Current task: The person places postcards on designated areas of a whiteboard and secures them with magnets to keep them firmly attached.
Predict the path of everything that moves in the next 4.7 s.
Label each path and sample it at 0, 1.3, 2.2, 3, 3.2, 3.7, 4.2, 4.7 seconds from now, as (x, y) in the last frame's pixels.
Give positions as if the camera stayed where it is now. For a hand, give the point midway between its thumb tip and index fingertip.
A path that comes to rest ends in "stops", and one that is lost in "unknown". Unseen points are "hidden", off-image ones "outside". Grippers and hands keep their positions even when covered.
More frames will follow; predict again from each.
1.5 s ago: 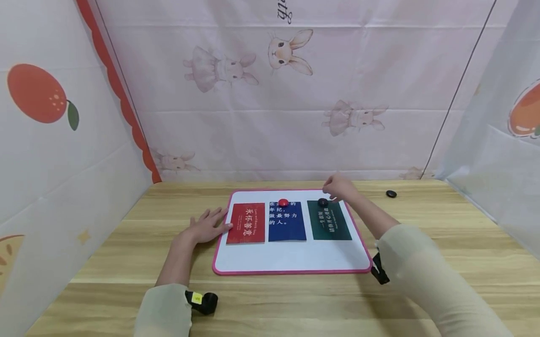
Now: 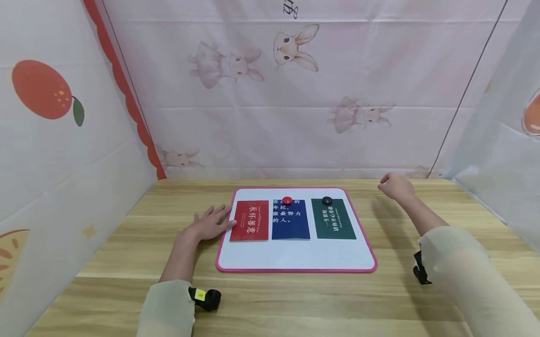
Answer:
black round magnet: hidden (397, 193) (394, 194) (382, 186) (379, 184) (373, 182) (368, 182) (363, 182)
right hand: (378, 185) (395, 193) (390, 199) (378, 188) (375, 186) (369, 185) (364, 185) (359, 185)

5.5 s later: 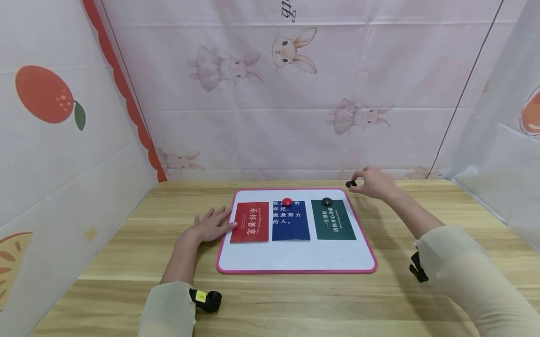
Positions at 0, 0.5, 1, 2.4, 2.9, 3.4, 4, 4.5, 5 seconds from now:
black round magnet: (351, 183) (344, 186) (337, 187) (317, 188) (308, 189) (297, 191) (285, 191) (278, 192) (272, 195)
right hand: (348, 186) (340, 189) (334, 190) (313, 191) (304, 192) (293, 193) (281, 194) (274, 195) (269, 197)

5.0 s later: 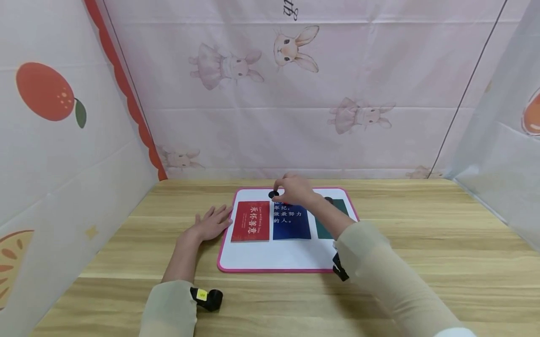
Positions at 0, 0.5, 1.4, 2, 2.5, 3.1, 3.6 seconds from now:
black round magnet: (273, 194) (267, 196) (259, 198) (255, 200) (254, 200) (253, 202) hidden
right hand: (270, 196) (263, 199) (255, 199) (251, 201) stops

